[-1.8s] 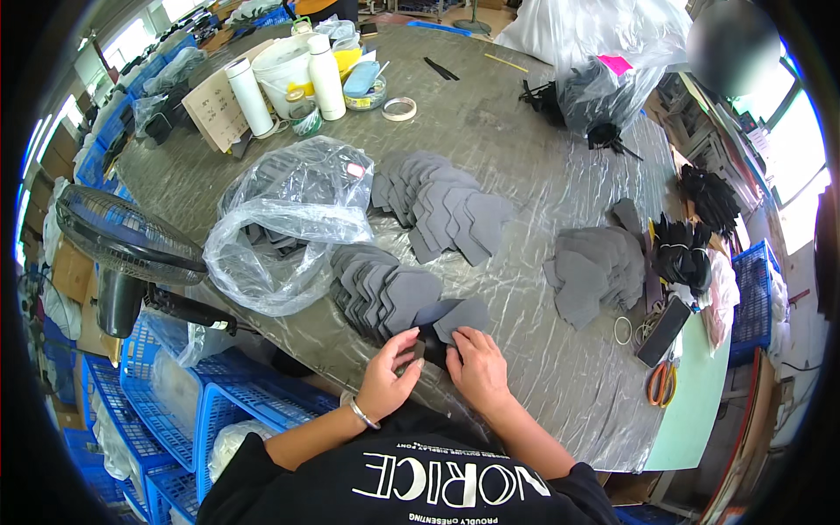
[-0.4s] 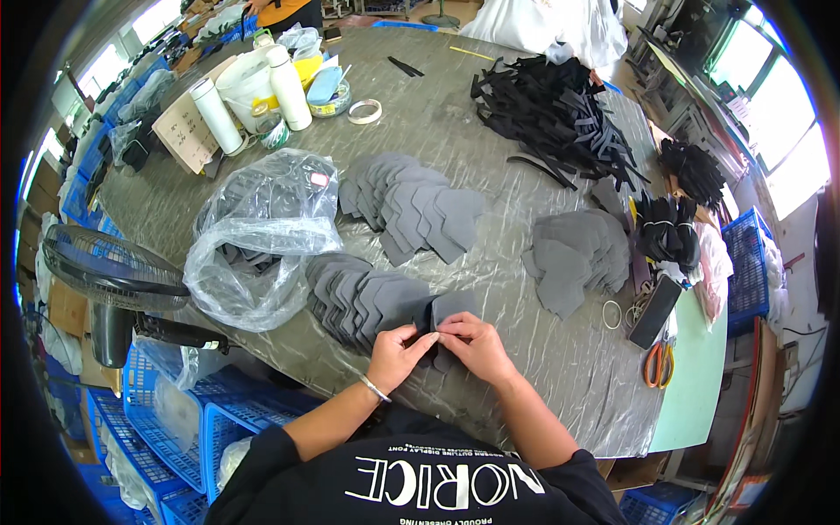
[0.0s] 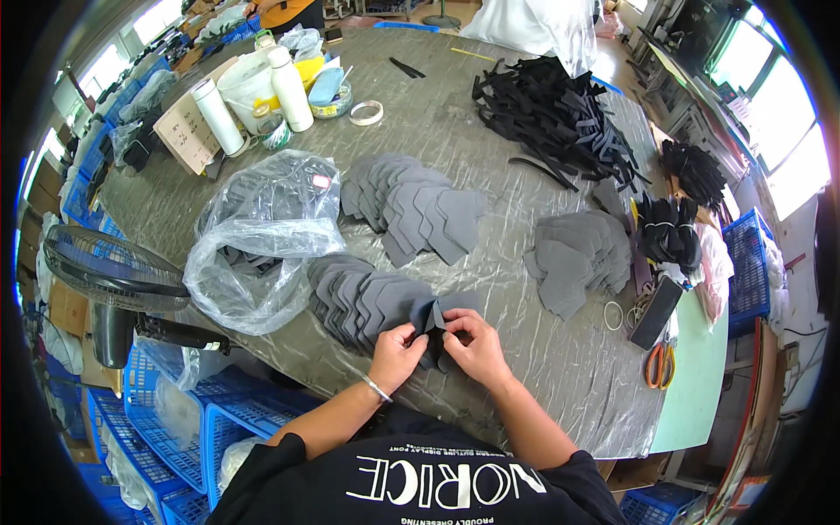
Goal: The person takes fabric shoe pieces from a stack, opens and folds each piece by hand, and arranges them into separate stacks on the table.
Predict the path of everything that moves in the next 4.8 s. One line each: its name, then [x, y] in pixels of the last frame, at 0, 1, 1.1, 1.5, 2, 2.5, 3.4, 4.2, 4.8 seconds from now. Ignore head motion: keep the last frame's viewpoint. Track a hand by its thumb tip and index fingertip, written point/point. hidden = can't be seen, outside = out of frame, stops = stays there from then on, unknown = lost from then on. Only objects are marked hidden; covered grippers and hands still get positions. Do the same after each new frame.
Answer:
fanned stack of grey fabric pieces: [362, 304] [362, 304] [362, 304] [362, 304] [362, 304] [349, 303] [347, 293] stops
grey fabric shoe piece: [454, 318] [484, 218] [463, 226] stops
grey fabric shoe piece: [425, 328] [435, 324] [438, 325] [457, 320] [564, 255] [563, 265] stops
left hand: [430, 334]/[422, 345] [422, 323]/[424, 326] [424, 324]/[427, 325] [451, 347]/[452, 329] [379, 317]/[364, 285] [398, 326]/[393, 295] [382, 333]/[370, 294] [398, 326]/[393, 301] [386, 343]/[376, 315]
right hand: [444, 336]/[444, 329] [498, 234]/[504, 225] [464, 248]/[478, 229] [446, 336]/[466, 306] [535, 278]/[549, 253] [394, 335]/[413, 294] [389, 334]/[408, 299] [409, 318]/[407, 312] [406, 318]/[406, 312]

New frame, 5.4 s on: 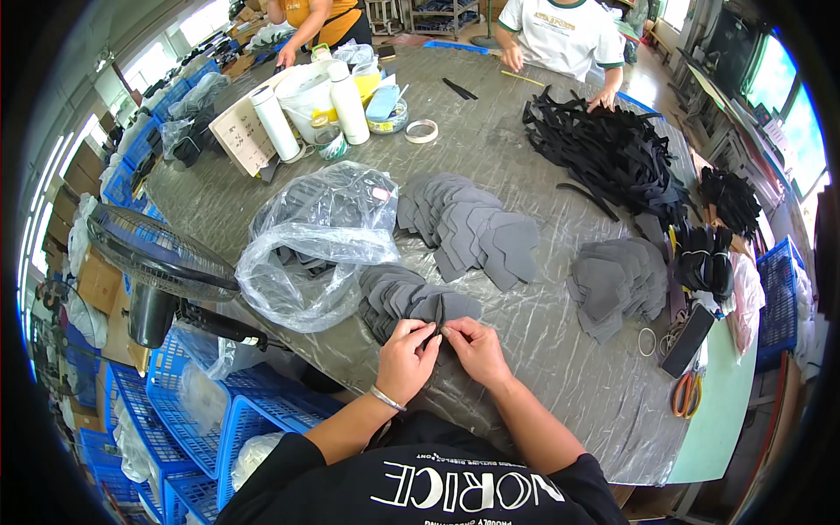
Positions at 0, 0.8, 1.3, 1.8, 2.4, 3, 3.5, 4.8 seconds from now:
fanned stack of grey fabric pieces: [396, 301] [396, 301] [396, 301] [396, 301] [396, 301] [396, 301] [401, 309] [432, 335]
grey fabric shoe piece: [457, 315] [458, 316] [454, 316] [485, 326] [541, 257] stops
grey fabric shoe piece: hidden [431, 323] [431, 321] [438, 323] [436, 315] [604, 282] stops
left hand: [439, 339]/[434, 324] [430, 328]/[427, 325] [428, 332]/[426, 330] [421, 328]/[416, 330] [439, 340]/[438, 334] [416, 332]/[404, 312] [395, 296]/[359, 276] [455, 361]/[447, 310]
right hand: [446, 331]/[443, 326] [449, 334]/[450, 328] [436, 334]/[449, 311] [500, 320]/[493, 325] [448, 335]/[460, 311] [599, 283]/[622, 263] [424, 340]/[446, 302] [465, 355]/[468, 337]

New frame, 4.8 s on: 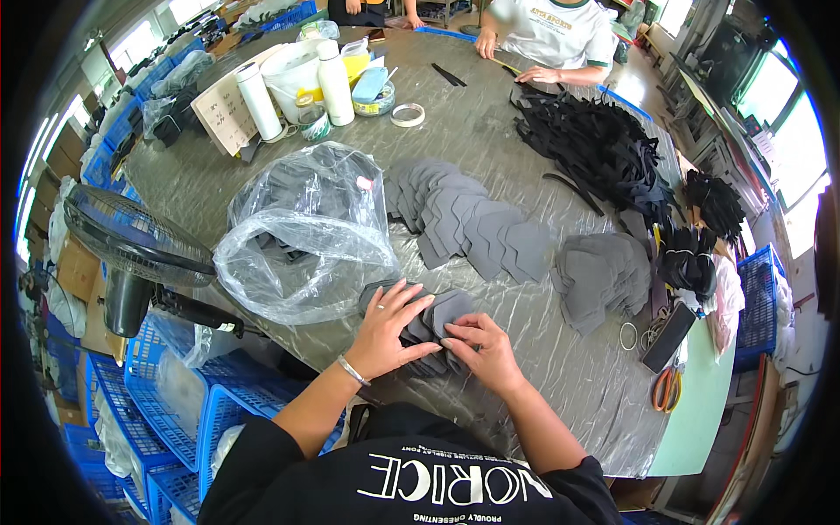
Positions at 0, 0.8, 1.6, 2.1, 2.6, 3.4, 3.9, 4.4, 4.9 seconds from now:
fanned stack of grey fabric pieces: [458, 215] [458, 215] [458, 215] [458, 215] [458, 215] [458, 215] [458, 215] [447, 209] [435, 206]
grey fabric shoe piece: [453, 315] [450, 316] [453, 316] [453, 316] [456, 316] [456, 315] [565, 262] [500, 229] [461, 215]
grey fabric shoe piece: hidden hidden hidden hidden hidden [430, 329] [451, 330] stops
left hand: [437, 350]/[430, 298] [436, 347]/[433, 333] [430, 344]/[432, 338] [431, 339]/[432, 334] [432, 339]/[434, 334] [431, 336]/[426, 335] [433, 335]/[427, 335] [435, 339]/[428, 339] [435, 337]/[432, 328]
right hand: [447, 344]/[450, 326] [448, 339]/[445, 334] [444, 340]/[443, 332] [444, 336]/[443, 329] [447, 337]/[443, 334] [443, 333]/[449, 315] [564, 260]/[565, 257] [481, 248]/[513, 229] [472, 287]/[486, 262]

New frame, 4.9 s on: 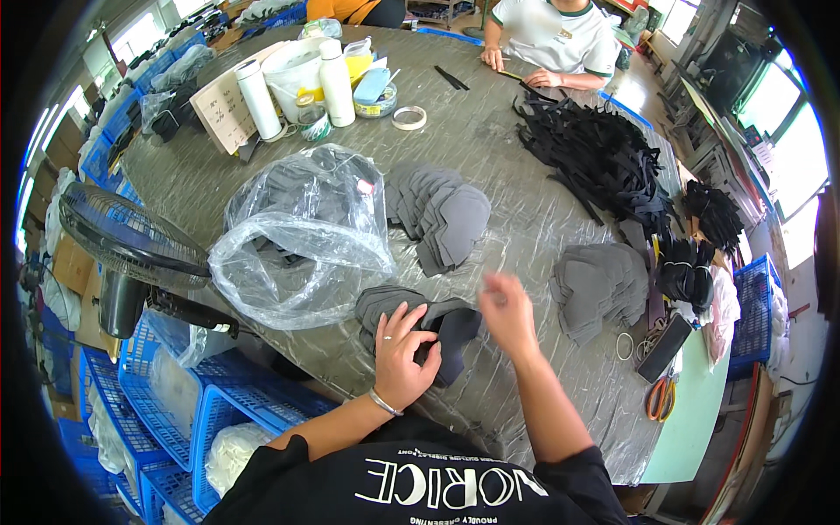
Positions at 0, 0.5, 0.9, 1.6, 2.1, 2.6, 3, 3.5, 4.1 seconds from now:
grey fabric shoe piece: [454, 340] [457, 335] [589, 291] stops
left hand: [437, 346]/[434, 338] [433, 338]/[431, 314] [430, 336]/[424, 304] [440, 356]/[439, 317] [433, 348]/[437, 320] [430, 341]/[429, 314] [427, 343]/[429, 333] stops
right hand: [475, 298]/[490, 272] [446, 347]/[466, 327] [585, 296]/[605, 279] [455, 344]/[455, 335] [446, 344]/[444, 336] stops

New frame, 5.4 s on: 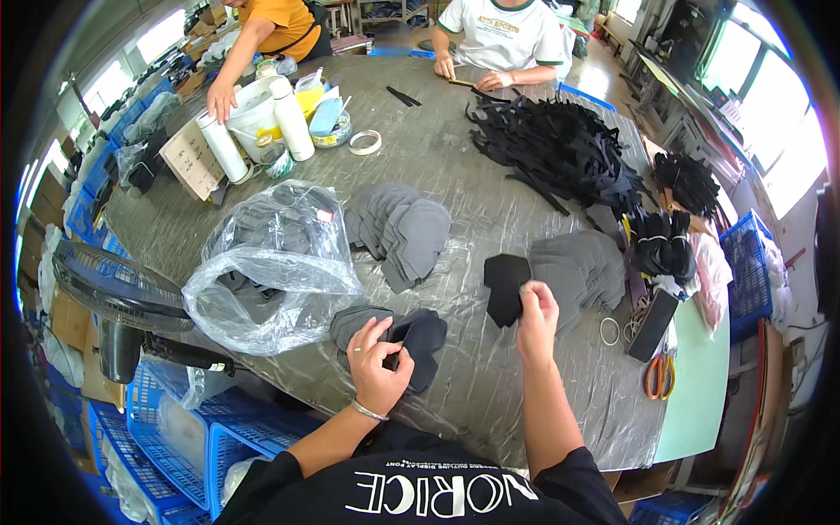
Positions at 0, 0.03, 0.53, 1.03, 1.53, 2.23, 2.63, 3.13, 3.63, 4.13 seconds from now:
grey fabric shoe piece: [505, 287] [503, 281] [430, 251] stops
grey fabric shoe piece: [421, 346] [422, 347] [418, 335] [420, 349] [470, 314] [551, 291] stops
grey fabric shoe piece: hidden hidden hidden hidden hidden [423, 341] [442, 328] [461, 329] [467, 322] [468, 332]
left hand: [400, 351]/[397, 349] [400, 351]/[397, 349] [391, 354]/[382, 328] [398, 355]/[403, 336] [395, 346]/[394, 332] [400, 349]/[396, 325] [438, 357]/[421, 322] [449, 346]/[447, 319] [455, 339]/[455, 315] [457, 340]/[466, 333]
right hand: [524, 289]/[523, 291] [515, 281]/[514, 280] [415, 356]/[430, 328] [410, 352]/[428, 329] [494, 307]/[496, 303] [414, 352]/[427, 323] [447, 336]/[448, 333] [458, 342]/[452, 341] [464, 338]/[458, 339] [464, 339]/[463, 335]

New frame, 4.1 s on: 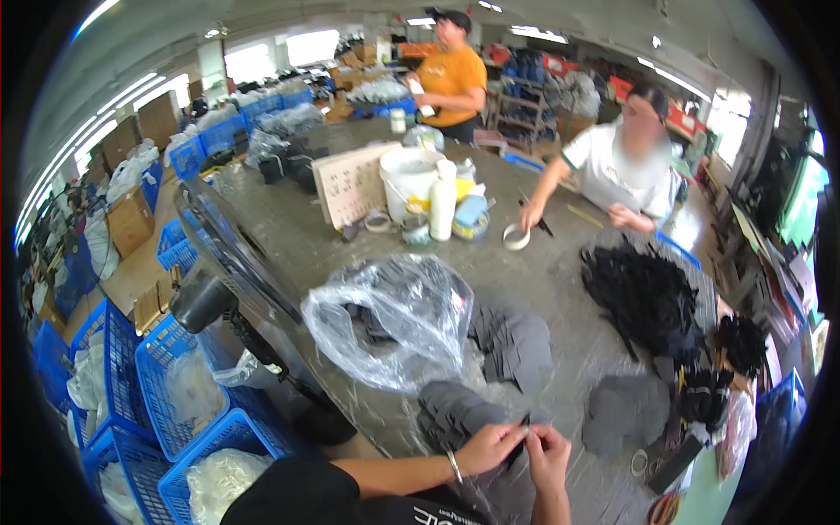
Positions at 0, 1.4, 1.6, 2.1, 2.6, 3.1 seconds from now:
grey fabric shoe piece: [530, 430] [535, 365] stops
grey fabric shoe piece: [517, 440] [505, 400] [548, 412] [629, 406] [606, 413] [606, 413]
left hand: [522, 433]/[529, 431] [486, 404]/[493, 389] [518, 439]/[524, 396] [601, 475]/[629, 417] unknown
right hand: [528, 434]/[528, 431] [514, 401]/[528, 381] [534, 417]/[539, 406] [623, 429]/[627, 428] [593, 451]/[604, 435] [551, 463]/[558, 448]

